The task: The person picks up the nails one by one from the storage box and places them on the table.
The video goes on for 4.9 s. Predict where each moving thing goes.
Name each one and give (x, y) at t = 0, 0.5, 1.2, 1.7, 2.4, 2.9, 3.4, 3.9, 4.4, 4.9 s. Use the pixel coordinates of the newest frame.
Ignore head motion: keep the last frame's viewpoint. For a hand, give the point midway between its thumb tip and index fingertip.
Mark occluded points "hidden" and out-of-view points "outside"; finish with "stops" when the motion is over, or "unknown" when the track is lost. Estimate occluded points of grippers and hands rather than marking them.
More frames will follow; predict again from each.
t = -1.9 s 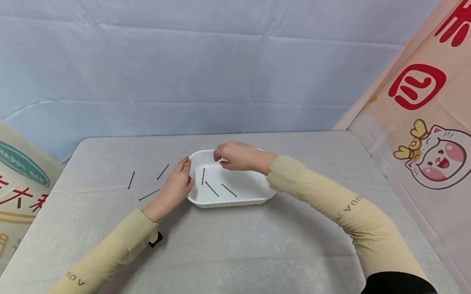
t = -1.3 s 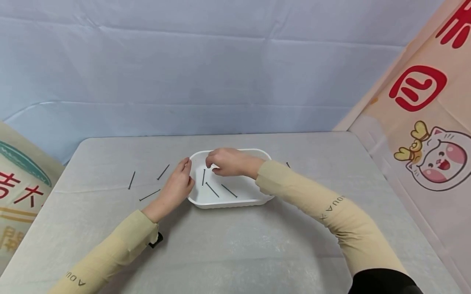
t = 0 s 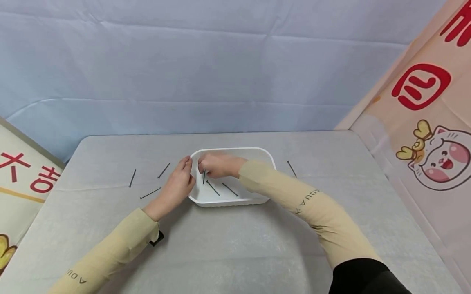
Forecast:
thin dark metal nail: (204, 176) (205, 176) (207, 179) (208, 178) (211, 175) (214, 169) (218, 165) (221, 162) (224, 163) (231, 160)
right hand: (212, 173) (211, 173) (217, 176) (219, 176) (220, 175) (222, 170) (228, 165) (230, 163) (233, 163) (239, 161)

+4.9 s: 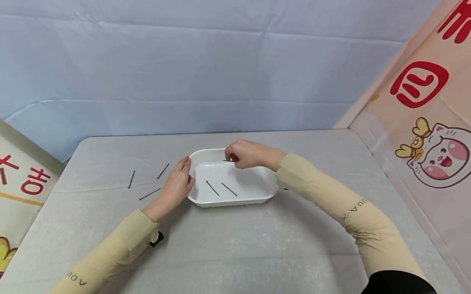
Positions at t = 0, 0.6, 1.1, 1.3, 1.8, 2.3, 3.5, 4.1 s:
thin dark metal nail: (230, 161) (238, 160) (246, 158) (249, 157) (257, 156) (266, 154) (287, 154) (298, 159)
right hand: (238, 161) (246, 161) (253, 159) (256, 158) (264, 157) (273, 155) (293, 155) (303, 159)

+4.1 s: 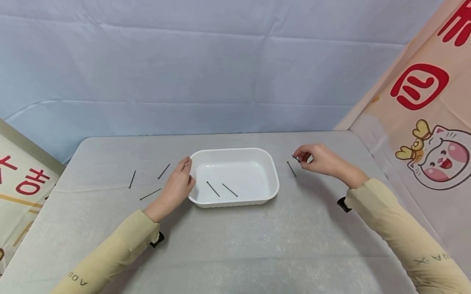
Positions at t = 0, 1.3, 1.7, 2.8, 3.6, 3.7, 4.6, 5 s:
thin dark metal nail: (298, 160) (309, 175) (307, 177) stops
right hand: (303, 160) (313, 171) (312, 172) (314, 176) (309, 171) (307, 169) (290, 160) (282, 159)

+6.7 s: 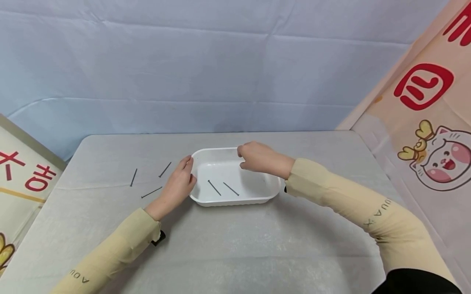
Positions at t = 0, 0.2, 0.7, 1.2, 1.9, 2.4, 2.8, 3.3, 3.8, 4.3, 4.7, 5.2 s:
thin dark metal nail: (231, 189) (231, 189) (231, 189) (231, 189) (231, 189) (231, 189) (231, 189) (236, 185) (237, 184) (236, 179) (234, 174) (233, 170)
right hand: (247, 161) (243, 161) (236, 168) (232, 171) (232, 178) (233, 183) (234, 185) (236, 180) (235, 180) (236, 179) (237, 175) (237, 170)

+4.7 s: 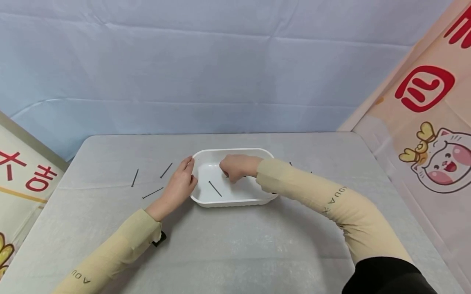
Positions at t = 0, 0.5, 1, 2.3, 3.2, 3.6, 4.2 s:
thin dark metal nail: (235, 176) (234, 171) (236, 168) (255, 165) (272, 167) (279, 168) (289, 171)
right hand: (238, 176) (238, 172) (242, 169) (259, 166) (276, 168) (283, 169) (291, 172)

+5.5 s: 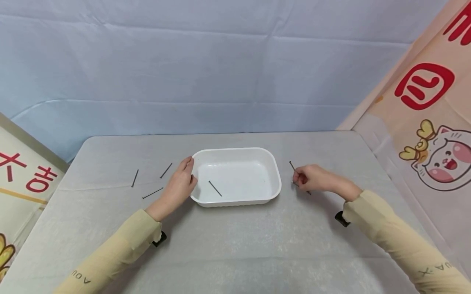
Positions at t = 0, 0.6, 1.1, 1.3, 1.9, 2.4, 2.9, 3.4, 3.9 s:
thin dark metal nail: (302, 188) (302, 195) stops
right hand: (304, 185) (306, 191) (305, 193) (304, 191) (296, 176) (283, 170) (270, 165) (255, 165) (242, 164)

